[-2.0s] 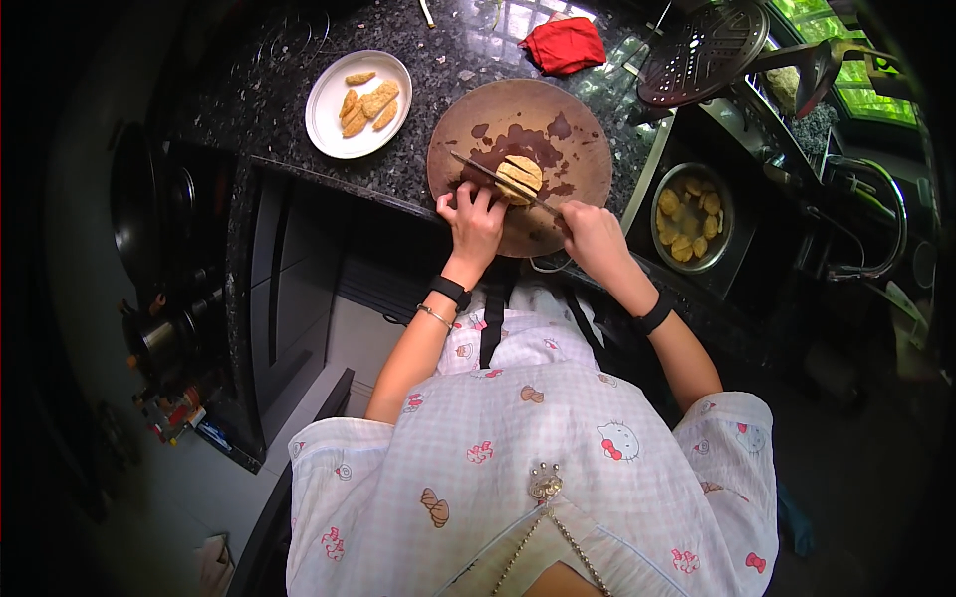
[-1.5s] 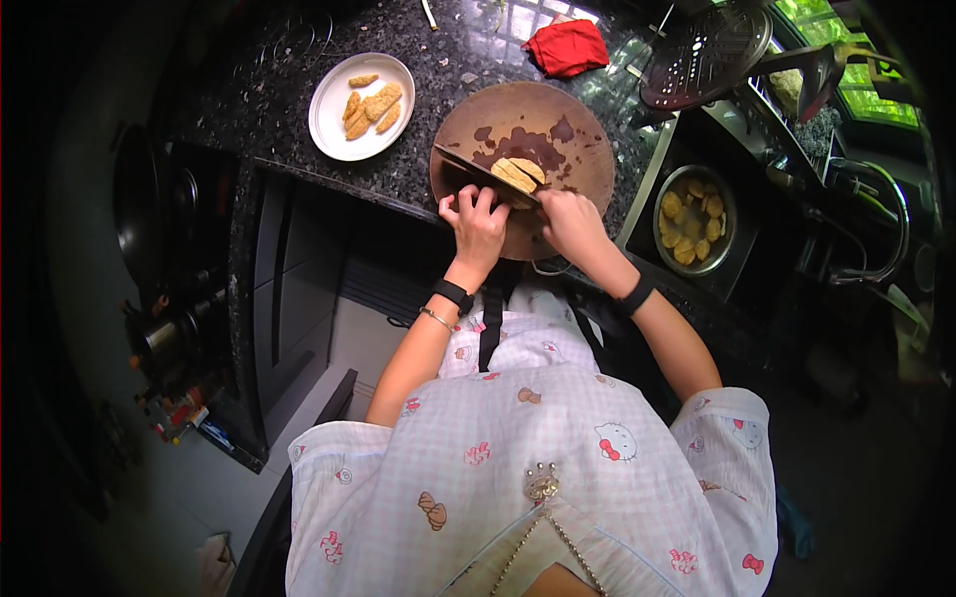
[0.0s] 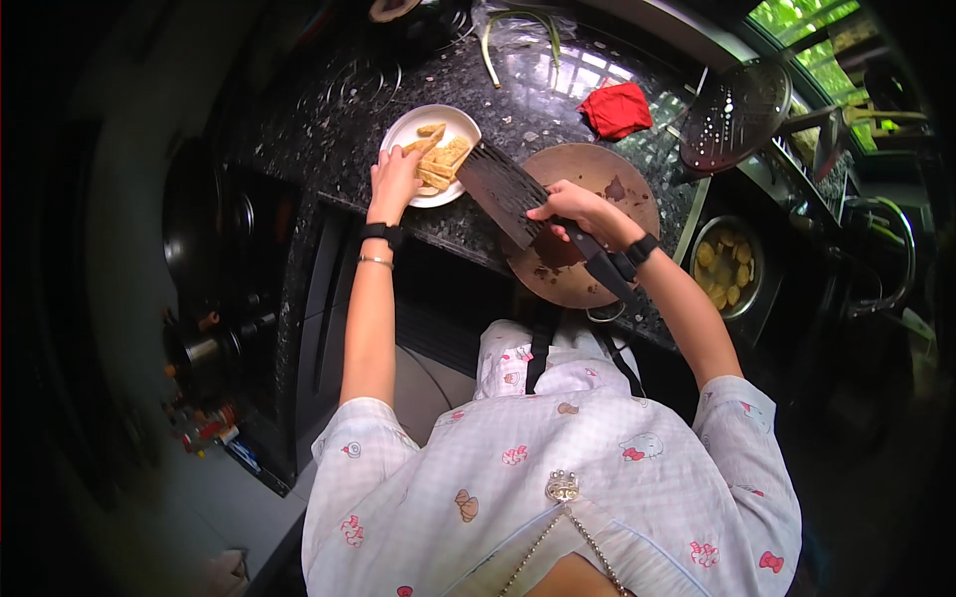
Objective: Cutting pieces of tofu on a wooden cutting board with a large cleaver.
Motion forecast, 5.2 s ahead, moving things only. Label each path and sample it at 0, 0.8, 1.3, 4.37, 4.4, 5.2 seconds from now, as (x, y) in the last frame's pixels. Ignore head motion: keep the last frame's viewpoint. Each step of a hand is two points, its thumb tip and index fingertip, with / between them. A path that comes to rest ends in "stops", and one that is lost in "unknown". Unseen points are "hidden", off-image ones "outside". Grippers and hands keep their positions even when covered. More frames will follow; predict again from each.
large cleaver: (511, 197) (633, 250) (633, 250) (631, 238) (631, 236) (614, 222)
left hand: (420, 180)/(420, 154) (614, 265)/(621, 239) (680, 355)/(682, 335) (574, 225)/(562, 208) (577, 226)/(565, 209) (572, 234)/(580, 230)
right hand: (531, 218)/(542, 217) (634, 267)/(645, 278) (729, 249)/(732, 245) (635, 287)/(636, 282) (636, 286)/(638, 280) (643, 264)/(645, 259)

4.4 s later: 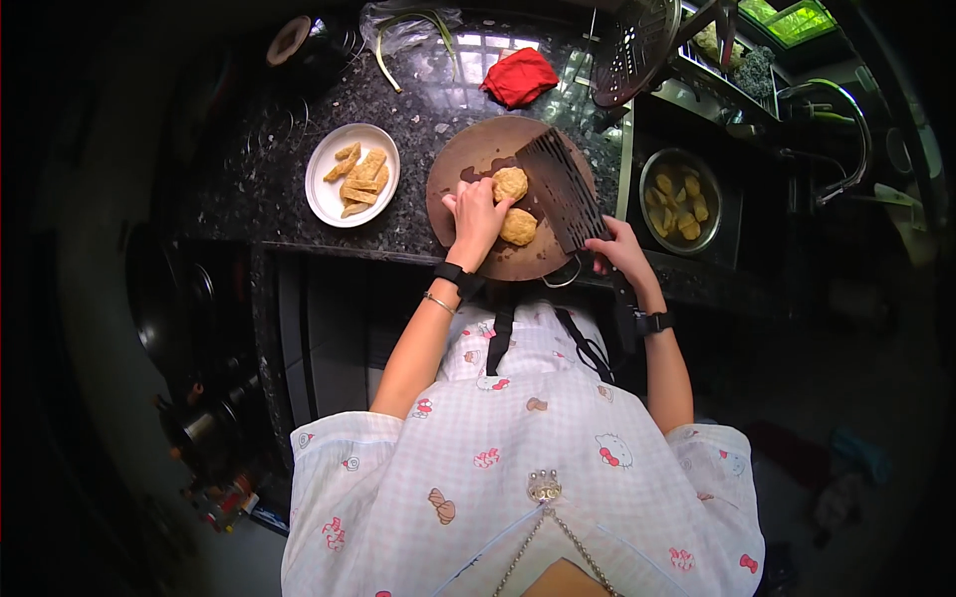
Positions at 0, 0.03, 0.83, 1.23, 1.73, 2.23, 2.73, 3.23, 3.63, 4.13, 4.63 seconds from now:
large cleaver: (565, 194) (564, 192) (540, 182) (522, 169) (530, 187) (518, 170) (539, 168) (559, 167) (585, 215) (476, 175) (554, 163)
round fried tofu piece: (509, 185) (512, 184) (517, 185) (516, 186) (517, 185) (513, 186) (514, 186) (515, 185) (518, 184) (413, 166) (359, 187)
left hand: (509, 200)/(493, 187) (512, 200)/(495, 187) (507, 209)/(515, 202) (510, 207)/(517, 199) (507, 208)/(517, 198) (507, 207)/(509, 203) (506, 209)/(504, 204) (507, 208)/(506, 174) (511, 205)/(520, 169) (425, 186)/(408, 151) (453, 226)/(447, 201)
right hand: (587, 242)/(587, 238) (587, 241)/(588, 235) (587, 217)/(587, 211) (578, 209)/(578, 205) (587, 222)/(588, 217) (574, 212)/(576, 210) unknown

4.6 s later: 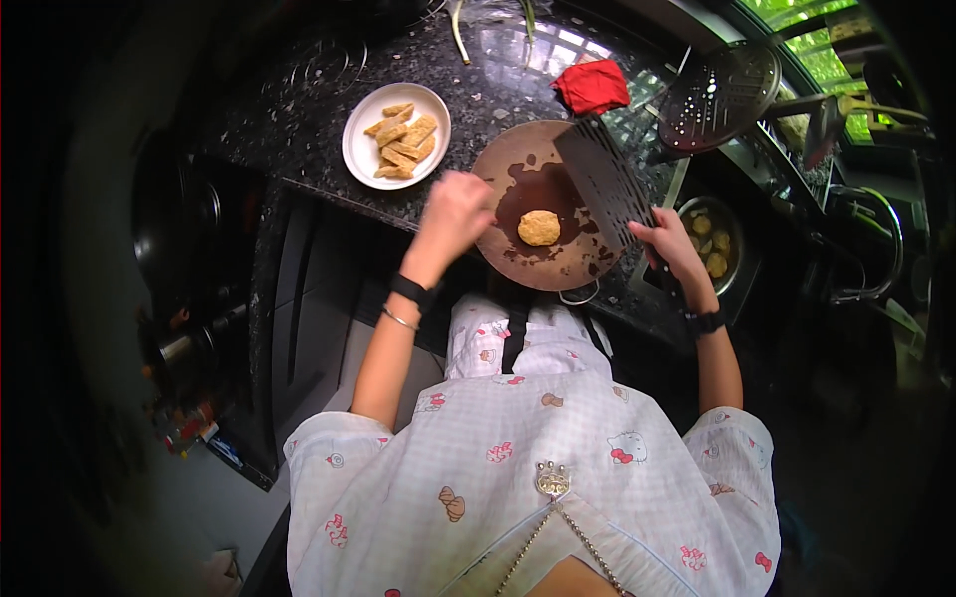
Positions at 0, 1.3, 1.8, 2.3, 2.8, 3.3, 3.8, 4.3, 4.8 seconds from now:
large cleaver: (606, 188) (549, 194) (565, 216) (545, 197) (574, 224) (560, 195) (628, 276) (596, 236) (589, 253)
round fried tofu piece: (539, 228) (548, 204) (548, 202) (546, 203) (543, 203) (541, 209) (549, 208) (553, 204) (545, 213)
left hand: (486, 217)/(487, 191) (547, 231)/(551, 224) (543, 233)/(550, 226) (546, 233)/(548, 224) (540, 234)/(538, 227) (537, 232)/(535, 219) (540, 232)/(556, 182) (534, 230)/(551, 186) (522, 226)/(547, 196)
right hand: (627, 223)/(637, 234) (600, 232)/(601, 223) (618, 254)/(617, 244) (599, 238)/(600, 230) (625, 257)/(626, 252) (605, 232)/(604, 226) (654, 299)/(663, 303) (624, 264)/(634, 268) (621, 279)/(630, 283)

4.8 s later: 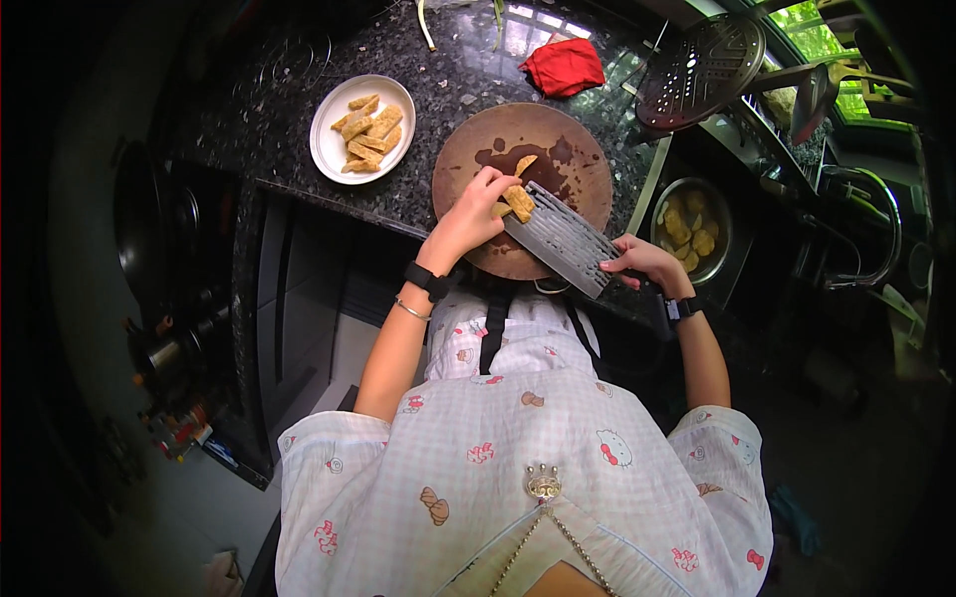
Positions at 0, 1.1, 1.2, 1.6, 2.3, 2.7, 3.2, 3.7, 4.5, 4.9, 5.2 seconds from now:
large cleaver: (565, 240) (586, 236) (589, 236) (586, 232) (580, 236) (553, 196) (539, 194) stops
round fried tofu piece: (517, 200) (365, 139) (368, 136) (368, 136) hidden hidden hidden hidden hidden hidden hidden
small fried tofu slice: (524, 164) (524, 164) (524, 164) (524, 164) (526, 163) (449, 131) hidden hidden hidden hidden hidden
left hand: (495, 215)/(519, 183) (358, 149)/(361, 126) (378, 160)/(387, 133) (469, 209)/(481, 203) (522, 169)/(516, 146) (443, 145)/(435, 139) (369, 175)/(340, 166) (459, 358)/(440, 354) (499, 340)/(482, 335) (508, 322)/(490, 318) (490, 306)/(472, 301)
right hand: (601, 267)/(611, 270) (619, 270)/(628, 277) (620, 272)/(629, 278) (613, 268)/(620, 273) (598, 274)/(606, 282) (567, 228)/(593, 232) (616, 223)/(626, 234) (660, 187)/(669, 187) (686, 222)/(693, 216) (715, 235)/(720, 233) (705, 236)/(708, 236)

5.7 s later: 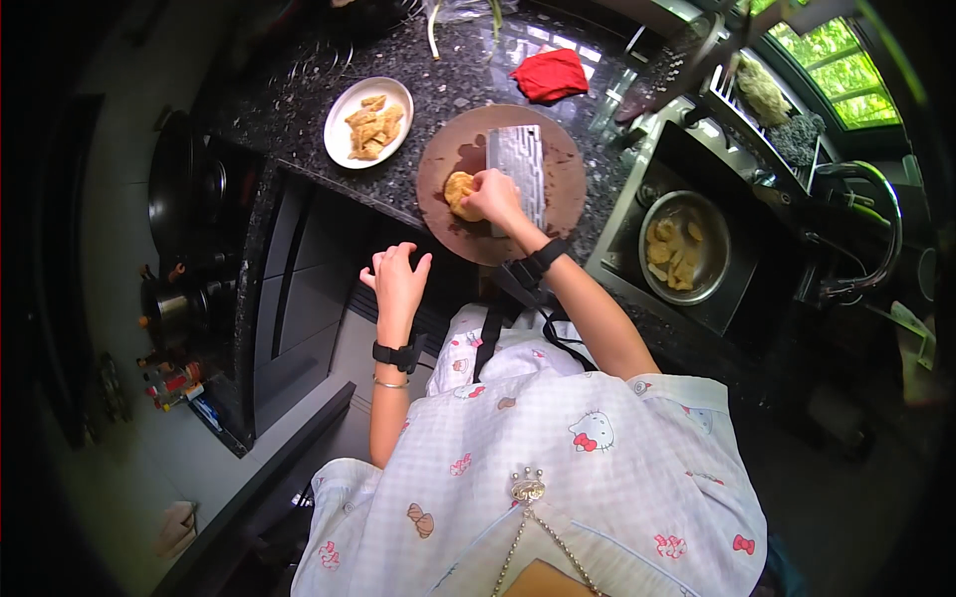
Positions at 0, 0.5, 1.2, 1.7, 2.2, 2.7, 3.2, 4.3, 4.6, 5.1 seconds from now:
large cleaver: (518, 173) (516, 184) (550, 186) (529, 166) (519, 168) (517, 162) (522, 175) (506, 149) (597, 243) (553, 211)
round fried tofu piece: (476, 188) (497, 182) (526, 187) (531, 190) (530, 188) (526, 188) (525, 188) (517, 182) (525, 185) (524, 182)
left hand: (425, 259)/(412, 252) (468, 206)/(467, 181) (504, 205)/(516, 180) (519, 209)/(530, 191) (516, 211)/(529, 201) (508, 215)/(519, 203) (507, 216)/(514, 204) (503, 212)/(506, 192) (507, 200)/(540, 168) (513, 190)/(538, 178)
right hand: (460, 204)/(474, 195) (524, 232)/(562, 220) (570, 226)/(577, 226) (564, 214)/(564, 201) (562, 233)/(560, 220) (562, 222)/(562, 211) (568, 237)/(567, 225) (544, 206)/(549, 197) (626, 279)/(626, 280) (582, 247)/(583, 247)

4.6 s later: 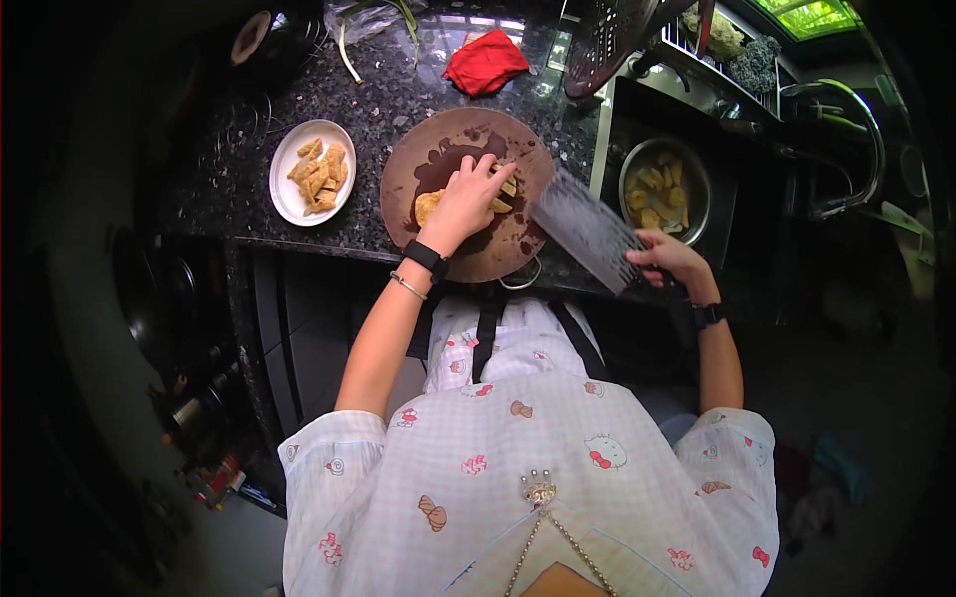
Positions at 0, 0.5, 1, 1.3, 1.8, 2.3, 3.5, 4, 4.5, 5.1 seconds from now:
large cleaver: (590, 233) (541, 212) (443, 178) (361, 181) (535, 164) (500, 188) (465, 221) (439, 212) (436, 220) (567, 240)
round fried tofu piece: (500, 188) (500, 186) (387, 161) (315, 167) (317, 178) hidden hidden hidden hidden hidden
round fried tofu piece: (432, 207) (432, 207) (432, 207) (432, 207) (445, 211) (457, 212) stops
left hand: (486, 207)/(511, 166) (490, 197)/(512, 178) (380, 172)/(397, 146) (311, 179)/(318, 161) (438, 221)/(435, 190) (458, 228)/(452, 212) (456, 237)/(455, 236) (451, 241)/(452, 233) (452, 239)/(453, 233) (448, 231)/(465, 183)
right hand: (624, 255)/(624, 255) (574, 234)/(575, 233) (483, 194)/(486, 193) (388, 183)/(392, 180) (563, 197)/(561, 197) (552, 221)/(547, 211) (533, 241)/(525, 231) (508, 239)/(503, 230) (501, 235)/(496, 227) (605, 255)/(610, 257)

